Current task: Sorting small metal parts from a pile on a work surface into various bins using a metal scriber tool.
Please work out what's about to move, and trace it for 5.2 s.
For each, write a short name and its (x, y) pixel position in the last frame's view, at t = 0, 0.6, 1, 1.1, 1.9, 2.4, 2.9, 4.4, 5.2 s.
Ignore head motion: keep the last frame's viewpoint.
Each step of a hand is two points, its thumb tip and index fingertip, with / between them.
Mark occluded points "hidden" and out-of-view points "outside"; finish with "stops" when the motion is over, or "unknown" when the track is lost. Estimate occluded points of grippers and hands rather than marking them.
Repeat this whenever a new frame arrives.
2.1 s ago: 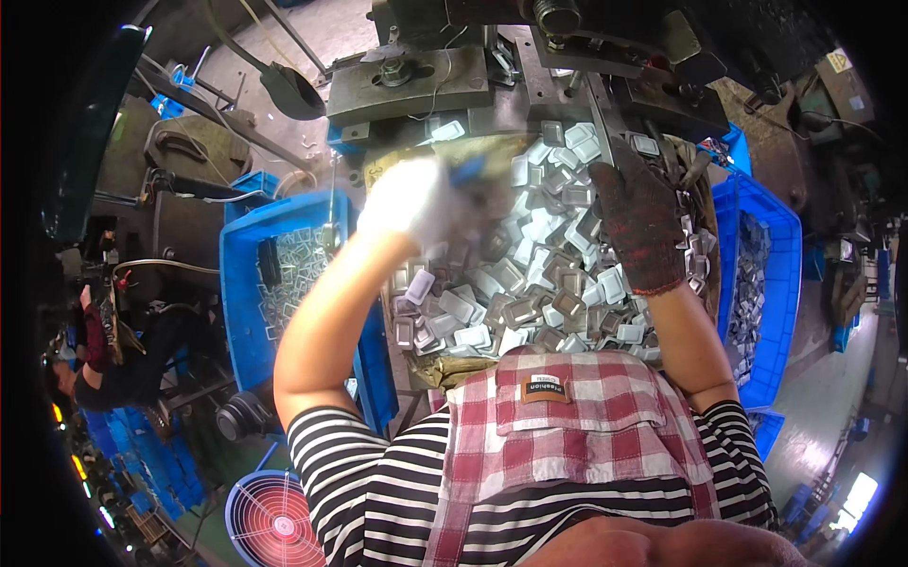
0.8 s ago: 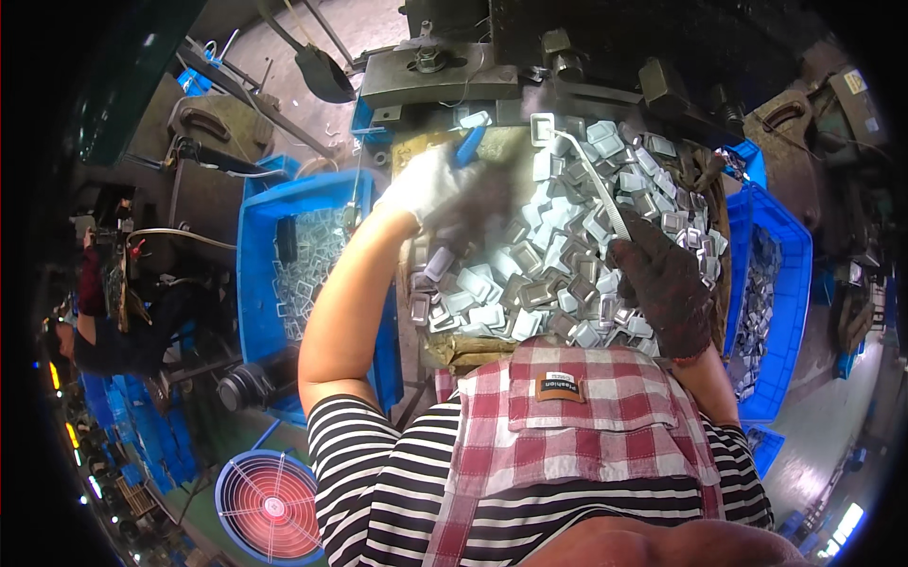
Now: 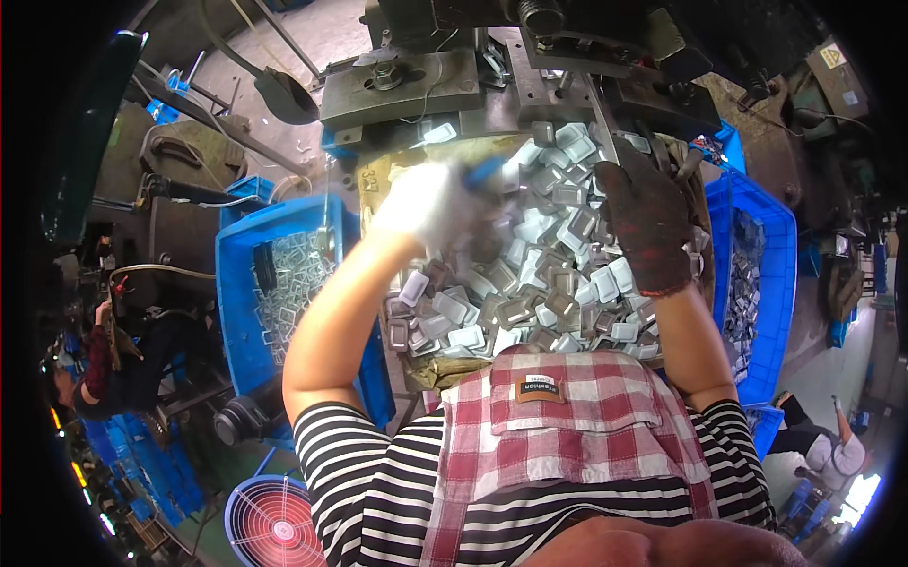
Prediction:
blue-handled scriber tool: (490, 167) (426, 139) (429, 136) (433, 134) (486, 51) (492, 203) (427, 138) (513, 207) (447, 144)
long bent metal tweezers: (603, 128) (579, 188) (550, 213) (548, 217) (625, 132) (609, 131) (558, 216) (609, 128) (552, 209)
left hand: (491, 200)/(468, 193) (468, 168)/(453, 168) (472, 167)/(464, 173) (472, 165)/(466, 172) (470, 92)/(458, 97) (477, 223)/(464, 216) (466, 169)/(453, 172) (478, 224)/(481, 199) (475, 176)/(465, 182)
right hand: (602, 171)/(607, 152) (607, 257)/(601, 224) (581, 279)/(578, 242) (580, 279)/(578, 244) (629, 184)/(630, 163) (609, 174)/(622, 146) (591, 278)/(586, 241) (604, 171)/(614, 139) (584, 267)/(580, 229)

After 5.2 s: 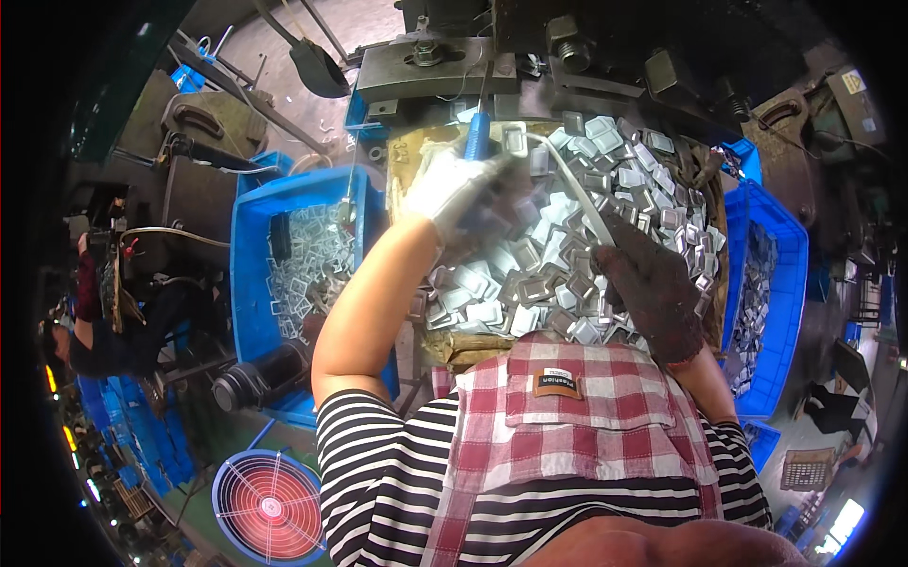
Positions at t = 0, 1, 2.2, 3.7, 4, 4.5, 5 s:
blue-handled scriber tool: (480, 125) (470, 110) (505, 139) (498, 102) (512, 113) (546, 71) (553, 168)
long bent metal tweezers: (580, 196) (633, 118) (519, 139) (597, 193) (593, 211) (661, 145) (623, 124)
small rectangular metal part: hidden hidden hidden (536, 132) (529, 160) (627, 84) hidden
left hand: (505, 158)/(494, 164) (465, 133)/(454, 120) (508, 175)/(486, 148) (529, 133)/(519, 129) (516, 155)/(520, 140) (510, 88)/(499, 86) (526, 184)/(533, 155)
right hand: (608, 255)/(606, 218) (632, 165)/(631, 150) (546, 198)/(562, 163) (617, 264)/(618, 225) (616, 274)/(618, 234) (661, 199)/(662, 175) (620, 166)/(627, 142)

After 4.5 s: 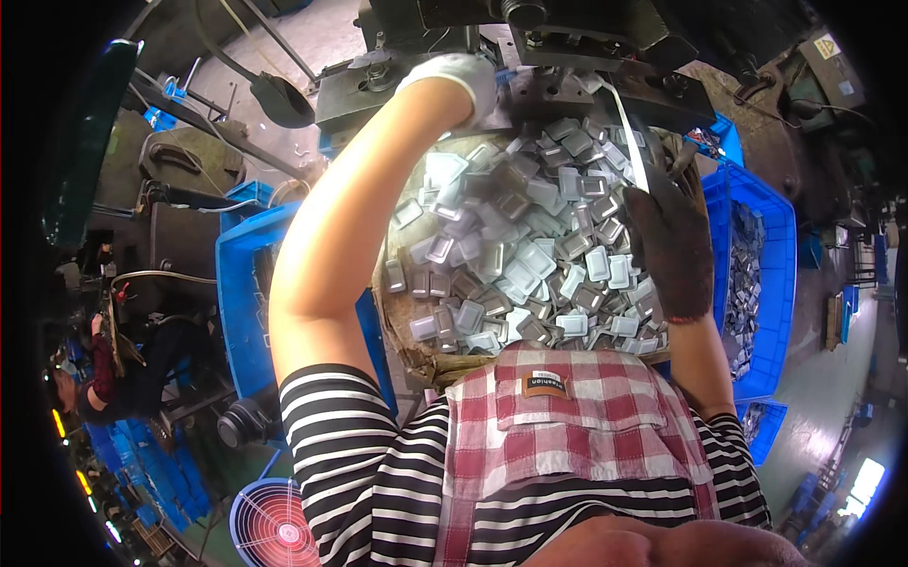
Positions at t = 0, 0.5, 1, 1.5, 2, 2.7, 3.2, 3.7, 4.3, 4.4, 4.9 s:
blue-handled scriber tool: (506, 77) (523, 177) (418, 133) (432, 144) (473, 95) (502, 150) (425, 124) (427, 142) (506, 69) (480, 53) (481, 133)
long bent metal tweezers: (631, 142) (590, 124) (565, 199) (544, 216) (619, 187) (594, 123) (547, 204) (533, 233) (622, 136) (610, 124) (615, 126)
small rectangular metal part: hidden hidden (461, 149) (482, 162) (561, 125) hidden hidden hidden hidden hidden hidden
small rectangular metal part: hidden hidden hidden hidden hidden hidden (465, 148) (456, 192) (579, 76) hidden hidden
left hand: (471, 100)/(461, 98) (497, 196)/(501, 166) (459, 157)/(450, 163) (464, 172)/(453, 172) (453, 121)/(437, 103) (481, 158)/(484, 138) (474, 152)/(456, 153) (449, 188)/(449, 175) (475, 91)/(461, 90) (460, 85)/(445, 81) (466, 156)/(450, 142)
right hand: (635, 199)/(634, 173) (590, 168)/(596, 142) (592, 262)/(589, 225) (577, 279)/(574, 241) (626, 247)/(626, 218) (595, 167)/(604, 141) (580, 269)/(578, 231) (571, 287)/(566, 247) (622, 192)/(621, 177) (605, 177)/(606, 162) (607, 175)/(624, 148)

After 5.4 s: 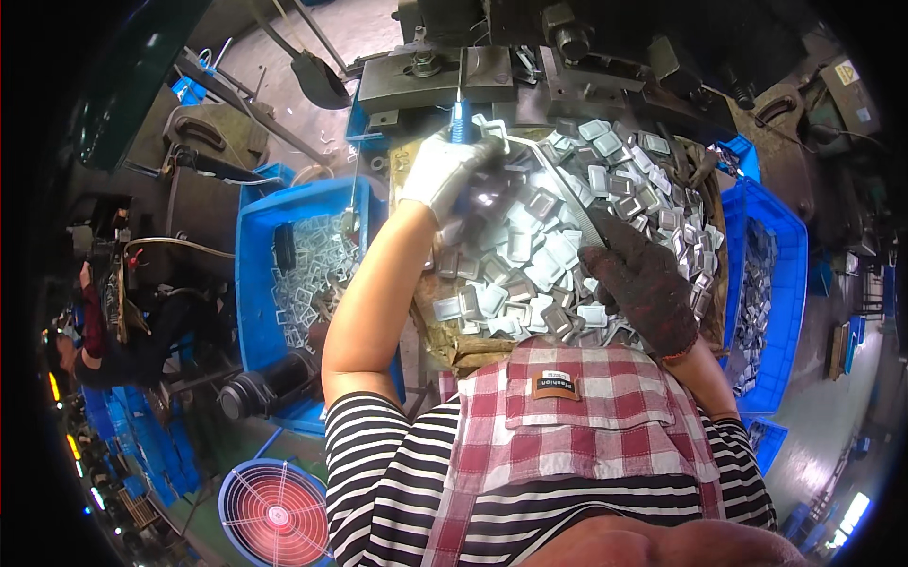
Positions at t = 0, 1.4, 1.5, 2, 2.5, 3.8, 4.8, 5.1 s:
blue-handled scriber tool: (460, 113) (522, 139) (526, 136) (452, 115) (467, 120) (457, 110) (520, 84) (530, 66)
long bent metal tweezers: (570, 196) (611, 125) (623, 121) (569, 195) (566, 193) (639, 147) (651, 161) (642, 122)
small rectangular metal part: hidden hidden hidden (485, 134) (504, 140) hidden hidden hidden
small rectangular metal part: hidden hidden hidden hidden hidden (488, 133) (608, 104) hidden
left hand: (498, 140)/(487, 141) (512, 160)/(493, 145) (514, 159)/(496, 142) (488, 143)/(477, 140) (505, 144)/(499, 149) (489, 136)/(476, 127) (499, 109)/(481, 101) (516, 91)/(501, 89)
right hand: (593, 256)/(592, 216) (611, 162)/(615, 138) (619, 160)/(623, 139) (593, 257)/(594, 227) (590, 256)/(588, 219) (648, 205)/(647, 177) (658, 216)/(659, 193) (650, 173)/(644, 156)

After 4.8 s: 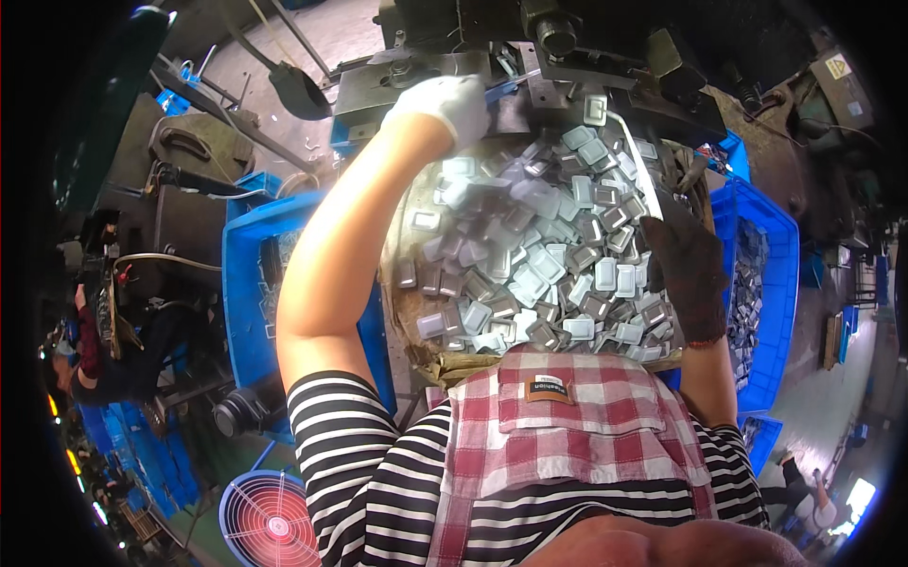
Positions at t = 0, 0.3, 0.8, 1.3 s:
blue-handled scriber tool: (504, 89) (514, 70) (486, 122) (453, 115)
long bent metal tweezers: (640, 167) (630, 128) (636, 132) (563, 201)
left hand: (482, 116)/(463, 108) (500, 97)/(484, 95) (485, 148)/(471, 139) (495, 140)/(478, 145)
right hand: (647, 225)/(648, 200) (638, 181)/(632, 162) (638, 179)/(634, 143) (585, 267)/(583, 233)

